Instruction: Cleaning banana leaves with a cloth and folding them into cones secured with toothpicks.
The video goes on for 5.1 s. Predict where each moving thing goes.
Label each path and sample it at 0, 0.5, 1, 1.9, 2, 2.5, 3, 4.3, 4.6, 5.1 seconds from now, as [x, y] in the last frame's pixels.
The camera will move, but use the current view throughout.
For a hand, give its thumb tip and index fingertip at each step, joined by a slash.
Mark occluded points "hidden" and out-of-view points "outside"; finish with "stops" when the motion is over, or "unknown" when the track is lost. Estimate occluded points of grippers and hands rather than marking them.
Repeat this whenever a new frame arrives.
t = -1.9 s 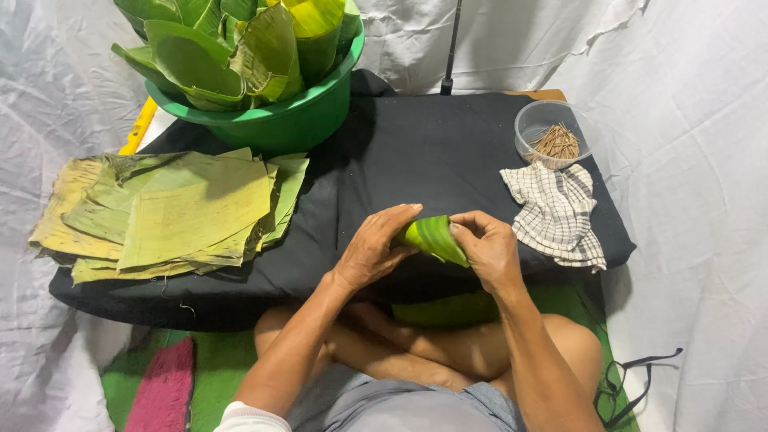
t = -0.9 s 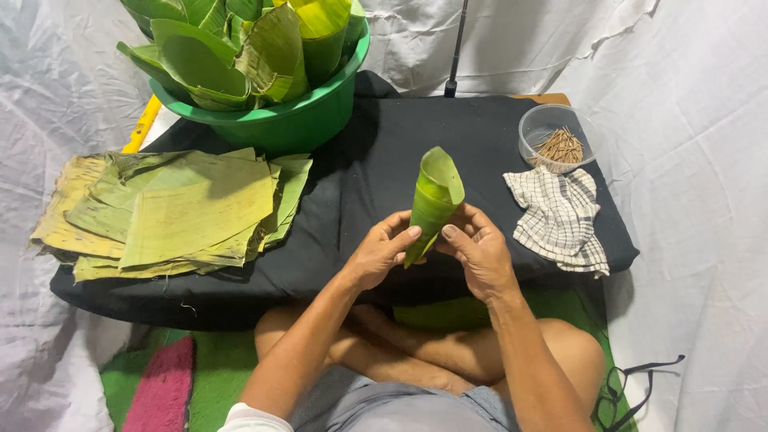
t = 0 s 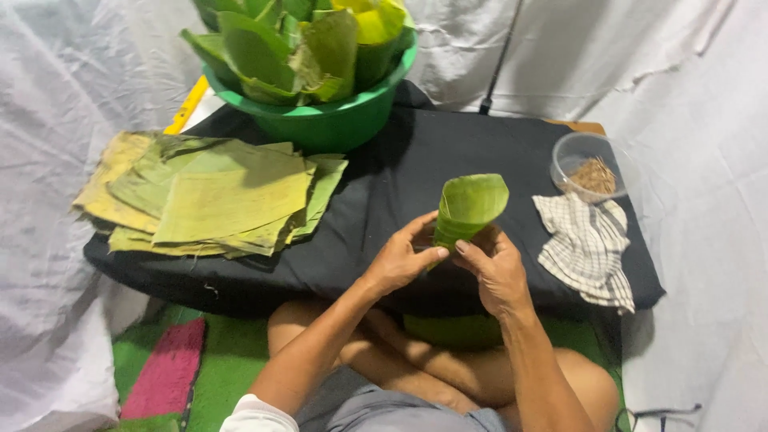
rolled banana leaf cone: [466, 211] [404, 142] outside [250, 62] stops
rectangular banana leaf piece: [234, 202] [234, 202] [234, 202] [234, 202] [234, 202] [232, 191] [223, 183] [218, 176] [200, 182] [314, 178]
left hand: [447, 256]/[442, 212] [382, 186]/[361, 122] [270, 30]/outside [241, 120]/[236, 96] [254, 154]/[251, 141] [190, 187]/[178, 173] [193, 188]/[169, 163] [172, 189]/[166, 178] [139, 201]/[134, 185] [263, 184]/[252, 159]
right hand: [456, 243]/[467, 222] [403, 192]/[411, 150] [281, 27]/outside [363, 149]/[363, 127] [369, 173]/[371, 154] [320, 182]/[330, 183] [313, 195]/[323, 182] [318, 182]/[333, 177] [305, 183]/[309, 186] [385, 192]/[390, 185]

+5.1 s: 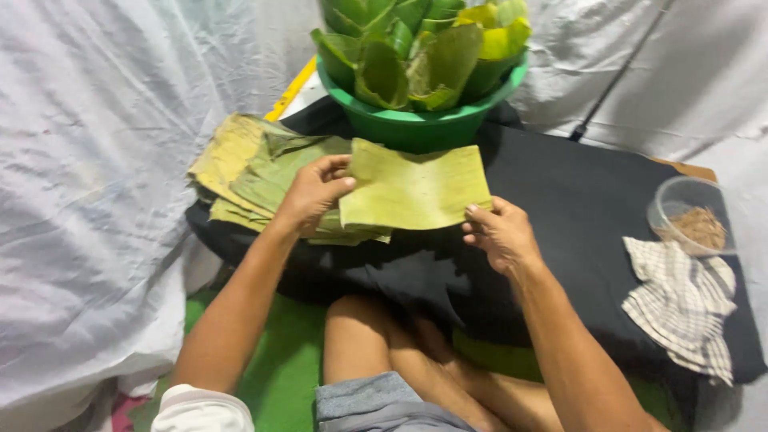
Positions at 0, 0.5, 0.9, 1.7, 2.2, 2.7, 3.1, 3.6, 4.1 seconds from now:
rectangular banana leaf piece: [415, 187] [537, 217] [539, 259] [548, 253] [550, 250] [517, 253] [583, 259] [536, 254] [587, 263]
white checkered cloth: [682, 302] [682, 302] [682, 302] [682, 302] [663, 285] [567, 253] [528, 243] [609, 255] [537, 249]
left hand: [355, 184]/[347, 158] [462, 208]/[469, 195] [463, 228]/[475, 228] [480, 225]/[470, 197] [481, 241]/[490, 224] [482, 241]/[487, 230] stops
right hand: [468, 209]/[473, 202] [591, 260]/[597, 246] [610, 262]/[613, 248] [621, 274]/[620, 277] [654, 290]/[667, 278] [573, 256]/[584, 240] [494, 243]/[507, 221] [615, 250]/[614, 232] [517, 245]/[521, 225]

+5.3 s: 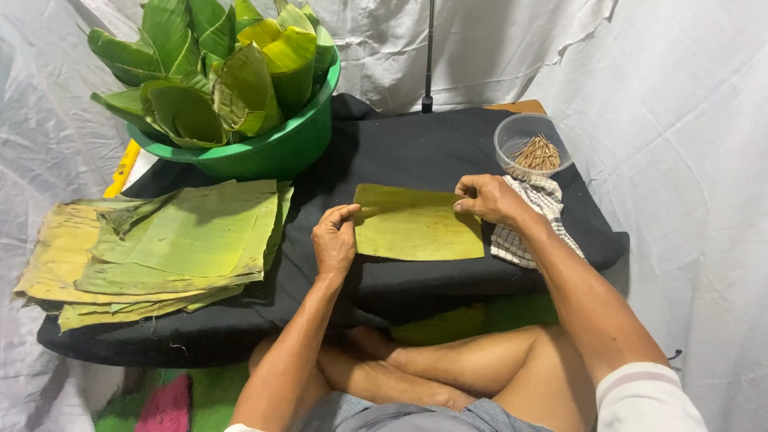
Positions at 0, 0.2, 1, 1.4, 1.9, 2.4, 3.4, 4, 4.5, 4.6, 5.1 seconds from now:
rectangular banana leaf piece: [419, 223] [418, 225] [425, 226] [431, 233] [399, 236] [428, 233] [425, 227] [405, 201] [411, 195] [414, 202] [417, 211]
white checkered cloth: [534, 218] [534, 218] [525, 218] [516, 207] [430, 219] [481, 202] [529, 223] [529, 223] [529, 223] [524, 222] [524, 201]
left hand: [351, 220]/[359, 208] [351, 221]/[359, 207] [360, 230]/[363, 212] [369, 233]/[370, 215] [370, 234]/[370, 219] [371, 234]/[370, 219] [373, 218]/[384, 201] [340, 176]/[322, 175] [363, 227]/[348, 200] [358, 230]/[343, 198] [358, 233]/[364, 203]
right hand: [456, 211]/[456, 202] [457, 217]/[461, 207] [500, 213]/[509, 189] [528, 200]/[524, 186] [414, 227]/[415, 209] [488, 197]/[485, 180] [470, 206]/[470, 173] [437, 193]/[439, 182] [451, 226]/[452, 221] [485, 220]/[498, 197] [544, 205]/[541, 195]

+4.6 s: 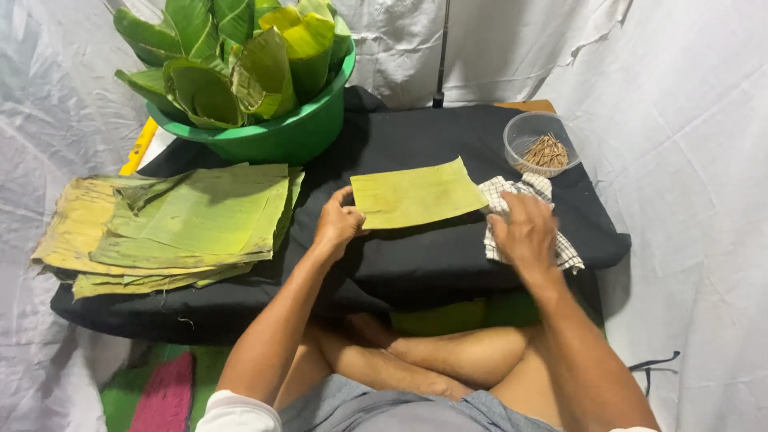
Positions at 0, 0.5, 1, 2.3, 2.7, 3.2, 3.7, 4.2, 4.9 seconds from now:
rectangular banana leaf piece: [418, 196] [421, 204] [472, 211] [430, 214] [423, 201] [428, 226] [429, 226] [426, 232] [437, 229]
white checkered cloth: [526, 218] [526, 197] [421, 206] [529, 215] [538, 220] stops
left hand: [361, 221]/[348, 189] [361, 223]/[368, 194] [374, 231]/[375, 208] [371, 228]/[372, 199] [348, 221]/[344, 190] [423, 234]/[425, 218] [415, 218]/[418, 209] [426, 202]/[437, 184] [420, 202]/[430, 201]
right hand: [487, 215]/[501, 193] [545, 202]/[543, 191] [400, 221]/[407, 200] [519, 218]/[518, 204] [501, 178]/[485, 176] [464, 229]/[473, 198] [473, 225]/[459, 220] [456, 233]/[449, 233] [484, 240]/[480, 239]

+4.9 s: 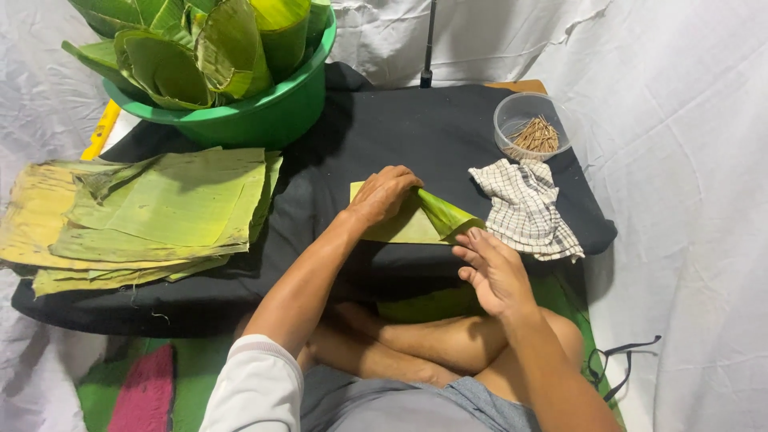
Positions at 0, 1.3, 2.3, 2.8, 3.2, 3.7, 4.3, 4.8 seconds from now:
rectangular banana leaf piece: [425, 217] [451, 225] [427, 202] [418, 226] [418, 228] [402, 212] [398, 204] [405, 204]
left hand: [407, 190]/[418, 189] [424, 237]/[437, 240] [410, 227]/[400, 188] [414, 232]/[405, 168] [425, 257]/[424, 167] [401, 215]/[380, 151] [391, 213]/[364, 142] [408, 217]/[387, 152]
right hand: [472, 230]/[469, 229] [493, 230]/[486, 216] [442, 234]/[432, 217] [434, 247]/[434, 219] [430, 237]/[432, 212] [442, 222]/[431, 210] [437, 238]/[446, 200] [445, 217]/[443, 205]

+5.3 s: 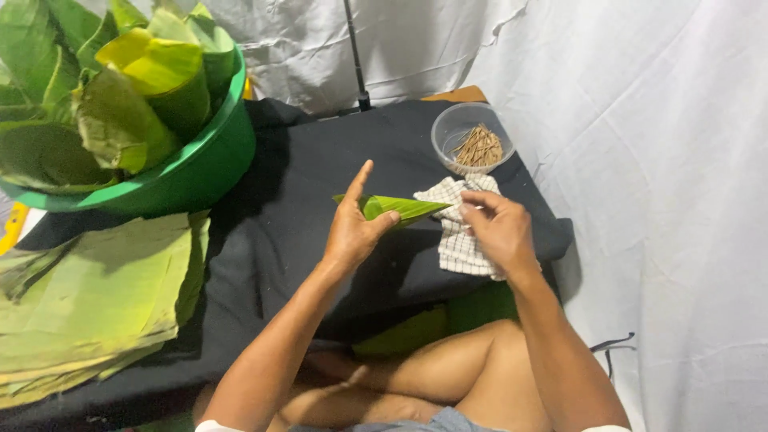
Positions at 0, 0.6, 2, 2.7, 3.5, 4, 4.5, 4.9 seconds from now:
rectangular banana leaf piece: [397, 209] [420, 187] [411, 191] [361, 214] [328, 248] [317, 248] [327, 252] [330, 252]
wooden toothpick: hidden hidden hidden [390, 221] [361, 253] [363, 259] [356, 251] [356, 253]
left hand: [393, 220]/[366, 159] [420, 197]/[404, 149] [414, 203]/[393, 156] [372, 228]/[329, 175] [344, 261]/[315, 219] [333, 257]/[279, 210] [342, 262]/[291, 213] [345, 263]/[294, 215]
right hand: [464, 213]/[464, 197] [469, 137]/[460, 139] [454, 124]/[452, 128] [400, 229]/[393, 222] [364, 258]/[362, 249] [367, 256]/[364, 249] stops

